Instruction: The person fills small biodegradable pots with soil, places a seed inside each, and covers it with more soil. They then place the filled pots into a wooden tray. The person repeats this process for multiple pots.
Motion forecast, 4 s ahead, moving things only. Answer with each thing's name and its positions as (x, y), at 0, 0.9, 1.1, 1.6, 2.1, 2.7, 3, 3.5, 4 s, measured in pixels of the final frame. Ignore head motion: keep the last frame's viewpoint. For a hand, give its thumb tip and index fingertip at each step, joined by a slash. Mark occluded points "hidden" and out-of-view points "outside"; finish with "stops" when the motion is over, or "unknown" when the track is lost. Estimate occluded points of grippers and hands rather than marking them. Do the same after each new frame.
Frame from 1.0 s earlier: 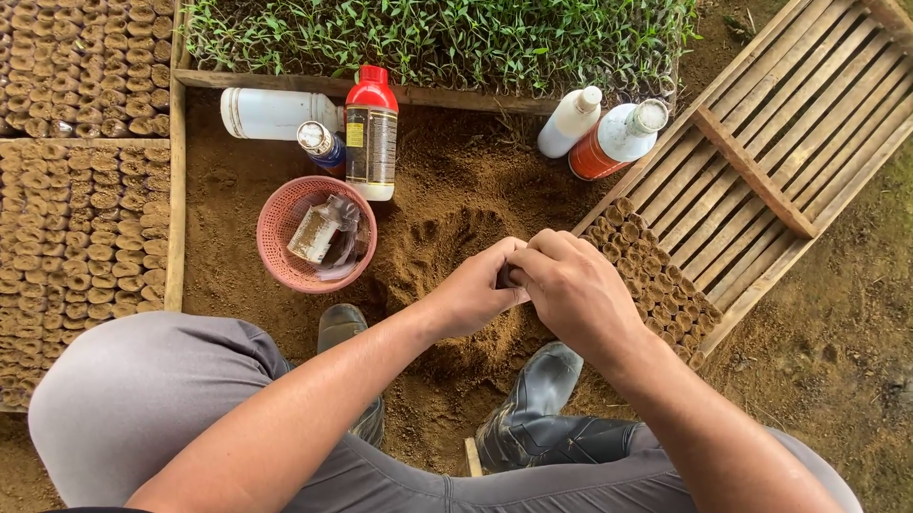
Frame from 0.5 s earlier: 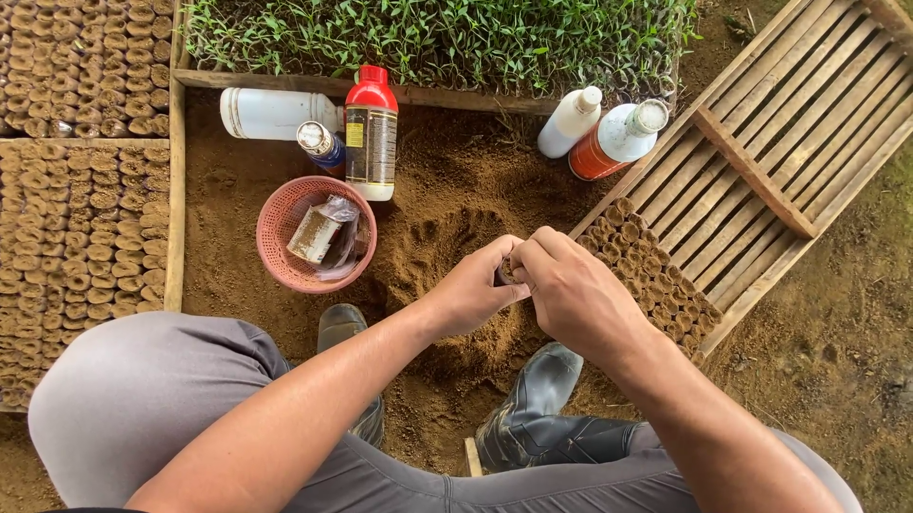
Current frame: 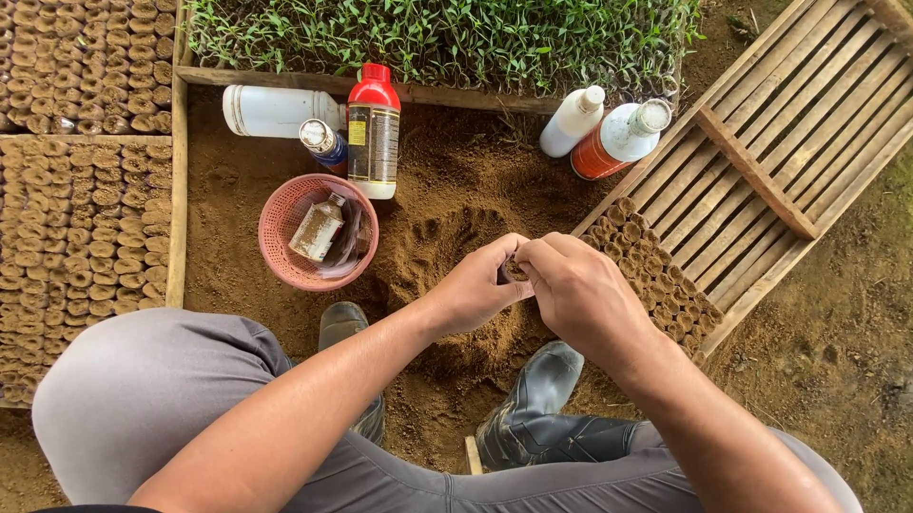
small clear seedling pot with soil: (512, 269) (512, 276) (516, 271) (518, 277) (520, 280) (502, 247) (498, 244) stops
left hand: (531, 284)/(539, 265) (537, 290)/(544, 275) (534, 288)/(537, 276) (550, 299)/(547, 272) (546, 309)/(553, 273) (505, 243)/(527, 236) (500, 250)/(519, 229) (502, 246)/(516, 228) (502, 242)/(518, 228)
right hand: (523, 268)/(530, 274) (524, 267)/(531, 268) (530, 269)/(541, 269) (521, 272)/(544, 276) (523, 269)/(552, 264) (508, 273)/(506, 271) (463, 296)/(459, 300) (449, 310)/(442, 307) (432, 323)/(427, 314)

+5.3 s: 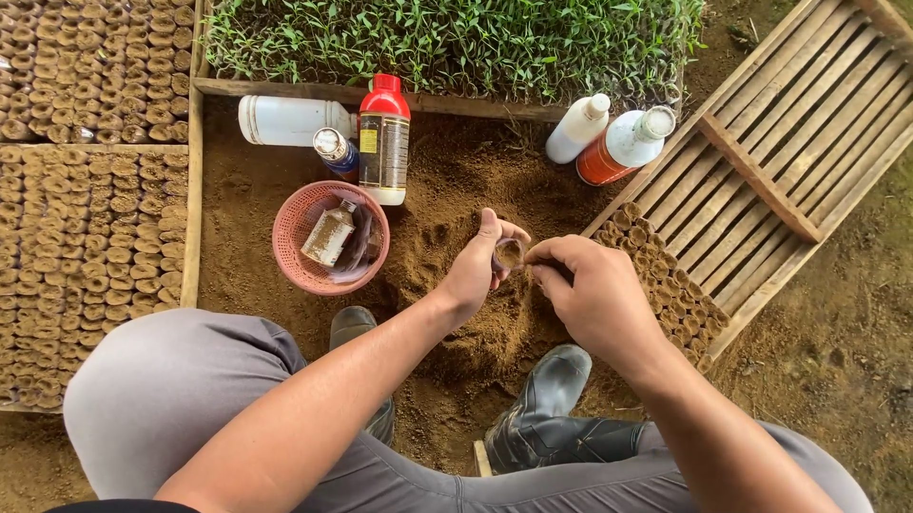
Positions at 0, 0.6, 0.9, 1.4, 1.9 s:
small clear seedling pot with soil: (508, 256) (527, 269) stops
left hand: (486, 211)/(527, 242) (525, 231)/(542, 264) (533, 270)/(541, 262) (532, 271)/(548, 261) (532, 278)/(549, 258)
right hand: (539, 268)/(527, 258) (558, 264)/(536, 257) (566, 260)/(545, 259) (549, 262)/(533, 271) (548, 264)/(531, 270)

